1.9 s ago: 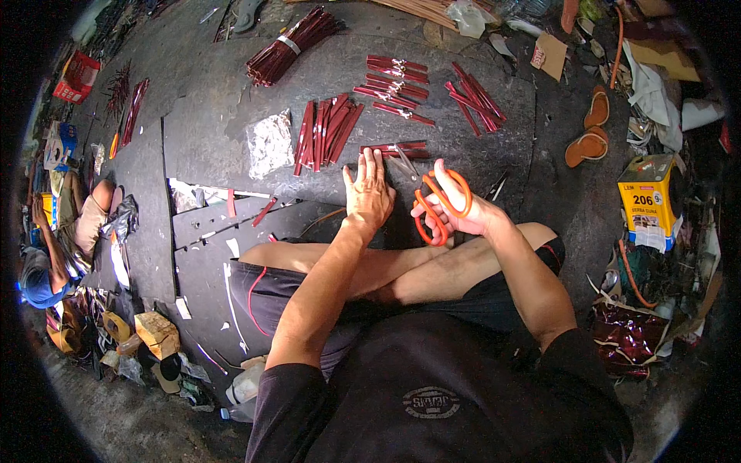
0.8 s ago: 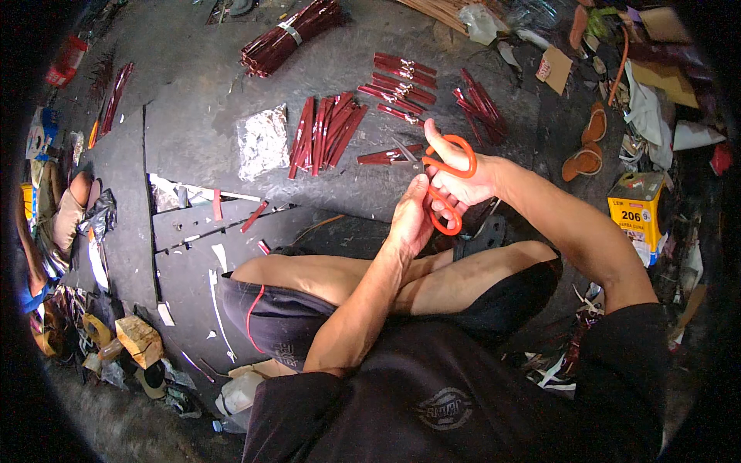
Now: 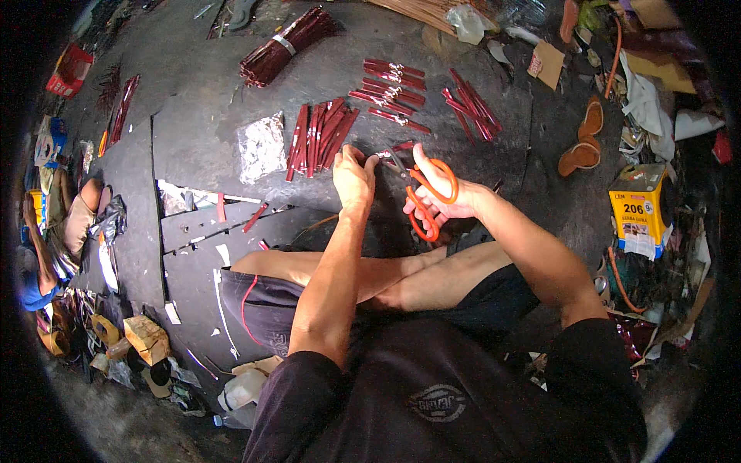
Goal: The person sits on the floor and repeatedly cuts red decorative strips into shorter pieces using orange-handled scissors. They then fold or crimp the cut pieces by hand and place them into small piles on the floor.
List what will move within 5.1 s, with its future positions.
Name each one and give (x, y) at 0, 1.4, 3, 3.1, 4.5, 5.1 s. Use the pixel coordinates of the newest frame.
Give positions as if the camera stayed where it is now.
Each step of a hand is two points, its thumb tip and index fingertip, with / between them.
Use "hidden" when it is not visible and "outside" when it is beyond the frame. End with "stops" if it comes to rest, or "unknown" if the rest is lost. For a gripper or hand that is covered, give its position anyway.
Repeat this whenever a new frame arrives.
orange-handled scissors: (419, 185) (435, 199) (449, 214) (450, 216) (484, 172) (484, 172)
shiny red strip: (387, 152) (388, 154) (379, 179) (380, 181) (222, 164) (253, 184)
left hand: (377, 158)/(359, 156) (375, 161)/(361, 158) (396, 182)/(392, 179) (399, 182)/(394, 179) (208, 171)/(214, 166) (253, 175)/(261, 168)
right hand: (423, 147)/(414, 212) (450, 162)/(426, 225) (470, 172)/(442, 240) (470, 178)/(441, 244) (263, 146)/(264, 143) (298, 130)/(293, 126)

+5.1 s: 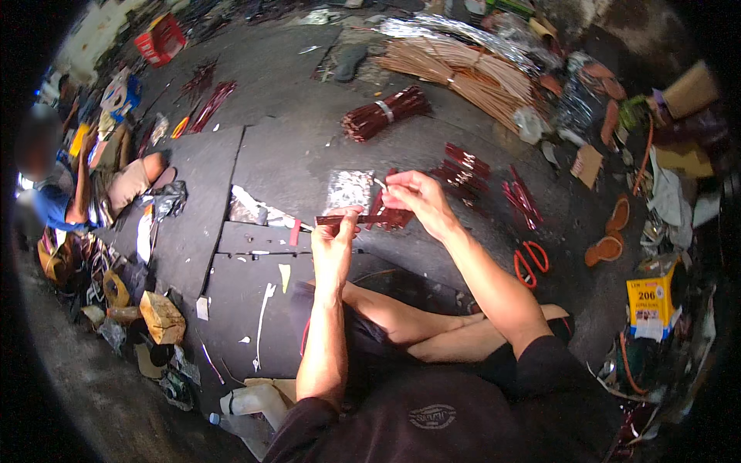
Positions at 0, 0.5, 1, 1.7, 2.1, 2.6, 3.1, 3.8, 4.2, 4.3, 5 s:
shiny red strip: (353, 219) (468, 292) (472, 301) (471, 271) (455, 255) (469, 264) (473, 270) (477, 262) (473, 264) (474, 265) (470, 276)
small silver metal ornament: (381, 183) (478, 280) (485, 288) (479, 264) (485, 266) (476, 271) (473, 274) (473, 270) (472, 267) (471, 268) (471, 277)
left hand: (358, 212)/(362, 209) (462, 272)/(471, 271) (470, 282)/(478, 285) (470, 266)/(467, 272) (445, 254)/(449, 243) (459, 268)/(464, 255) (472, 282)/(470, 264) (468, 275)/(462, 257) (466, 277)/(462, 259) (467, 277)/(462, 259) (465, 283)/(464, 269)
right hand: (396, 188)/(391, 184) (477, 294)/(480, 264) (490, 298)/(493, 279) (490, 273)/(493, 263) (492, 277)/(490, 271) (488, 278)/(485, 272) (483, 280)/(485, 273) stops

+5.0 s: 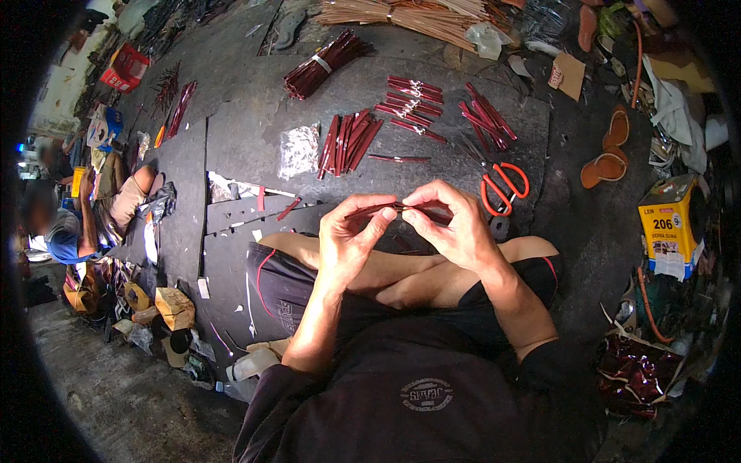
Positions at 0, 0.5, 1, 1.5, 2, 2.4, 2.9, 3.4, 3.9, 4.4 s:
shiny red strip: (397, 207) (389, 201) (390, 207) (383, 195) (398, 210) (393, 212) (397, 212) (402, 208) (395, 210) (393, 203)
small silver metal ornament: (398, 207) (398, 201) (392, 208) (389, 195) (401, 210) (397, 213) (400, 212) (404, 208) (400, 211) (398, 203)
left hand: (392, 215)/(390, 200) (379, 202)/(378, 193) (385, 204)/(381, 199) (375, 198)/(381, 187) (391, 210)/(393, 199) (388, 211)/(390, 201) (396, 214)/(396, 204) (396, 210)/(398, 199) (395, 212)/(393, 197) (390, 203)/(386, 191)
right hand: (409, 215)/(412, 202) (421, 195)/(411, 200) (403, 212)/(408, 211) (409, 208)/(409, 190) (413, 214)/(411, 206) (409, 217)/(405, 210) (406, 212)/(407, 212) (407, 216)/(410, 208) (407, 216)/(406, 213) (408, 209)/(408, 192)

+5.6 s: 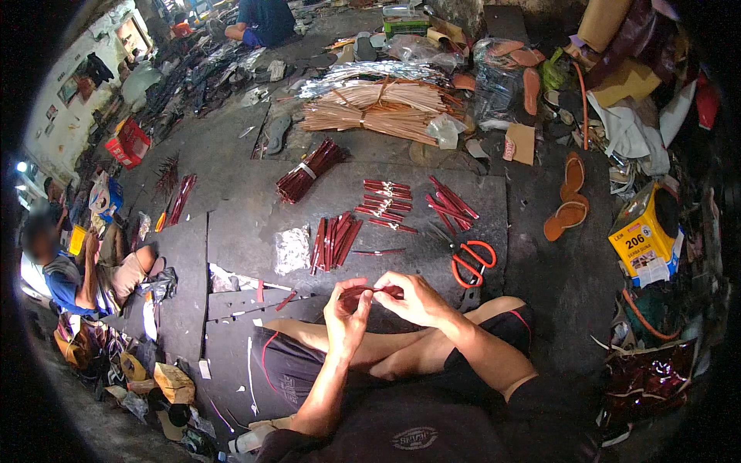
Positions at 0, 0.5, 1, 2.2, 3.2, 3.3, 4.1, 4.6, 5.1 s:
shiny red strip: (373, 291) (372, 282) (374, 283) (357, 295) (366, 268) (361, 286) (394, 187) hidden hidden
small silver metal ornament: (373, 291) (374, 283) (378, 285) (358, 295) (359, 263) (356, 283) (395, 187) hidden hidden
left hand: (369, 292)/(362, 281) (374, 287)/(371, 289) (377, 289)/(373, 286) (339, 295)/(338, 288) (336, 289)/(349, 282) (325, 285)/(340, 277) (347, 271)/(343, 264) (353, 276)/(350, 269) (354, 279)/(350, 273)
right hand: (379, 295)/(381, 288) (385, 285)/(385, 282) (385, 290)/(388, 284) (395, 288)/(388, 284) (391, 280)/(380, 281) (385, 290)/(380, 290) (409, 188)/(413, 188) (468, 188)/(473, 188) (468, 218)/(475, 215)

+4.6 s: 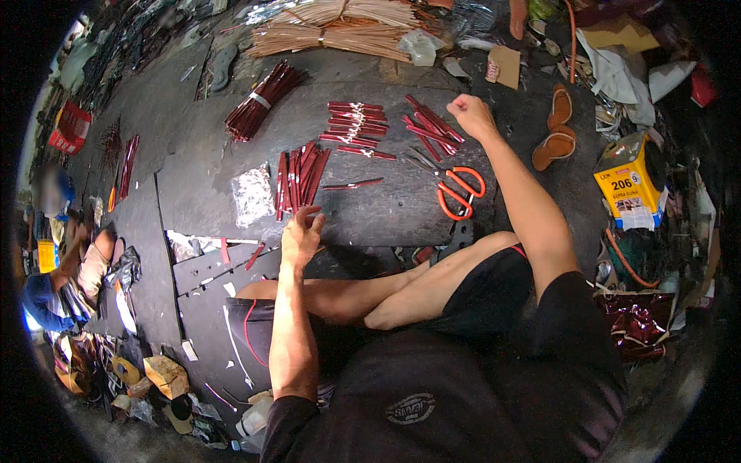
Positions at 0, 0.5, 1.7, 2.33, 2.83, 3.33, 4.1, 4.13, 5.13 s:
shiny red strip: hidden hidden (318, 197) (374, 175) (366, 195) (366, 194) (367, 209) (367, 207) (356, 196)
left hand: (323, 216)/(318, 208) (325, 219)/(319, 212) (286, 198)/(291, 196) (316, 190)/(310, 186) (324, 188)/(318, 191) (343, 196)/(343, 190) (316, 191)/(312, 191) (315, 191)/(309, 190) (327, 199)/(322, 200)
right hand: (448, 108)/(453, 108) (448, 140)/(455, 138) (393, 200)/(387, 203) (402, 174)/(395, 169) (394, 188)/(389, 186) (391, 183)/(387, 182) (392, 202)/(390, 199) (391, 203)/(390, 199) (385, 191)/(392, 187)

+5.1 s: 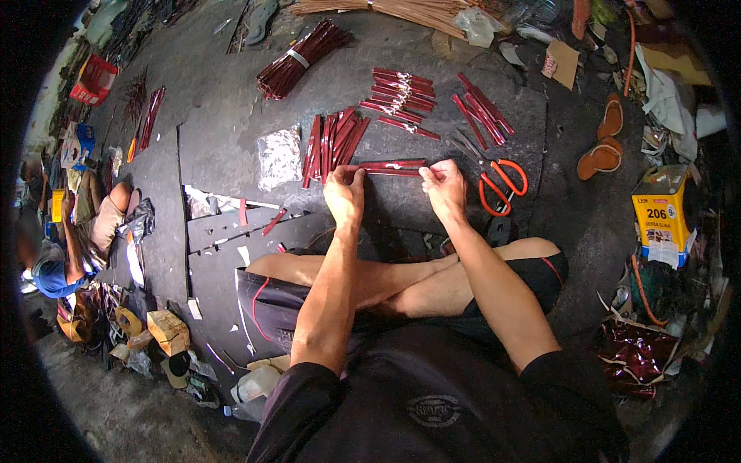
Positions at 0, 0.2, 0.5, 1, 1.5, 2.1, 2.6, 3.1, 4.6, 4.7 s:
orange-handled scissors: (493, 177) (493, 177) (493, 177) (493, 177) (490, 173) (489, 172) (424, 213) (419, 211) (402, 170) (405, 180)
left hand: (361, 170)/(355, 171) (361, 170)/(355, 170) (362, 171)/(355, 171) (356, 169)/(354, 168) (352, 172)/(350, 170) (382, 172)/(355, 169) (382, 173)/(352, 168) (384, 173)/(353, 168) (412, 181)/(430, 184) (402, 186)/(414, 188)
right hand: (424, 171)/(431, 168) (423, 174)/(428, 174) (423, 173)/(427, 173) (440, 164)/(443, 165) (488, 202)/(498, 164) (491, 186)/(508, 167) (449, 183)/(416, 235) (442, 181)/(415, 237) (397, 131)/(420, 198) (403, 143)/(423, 212)

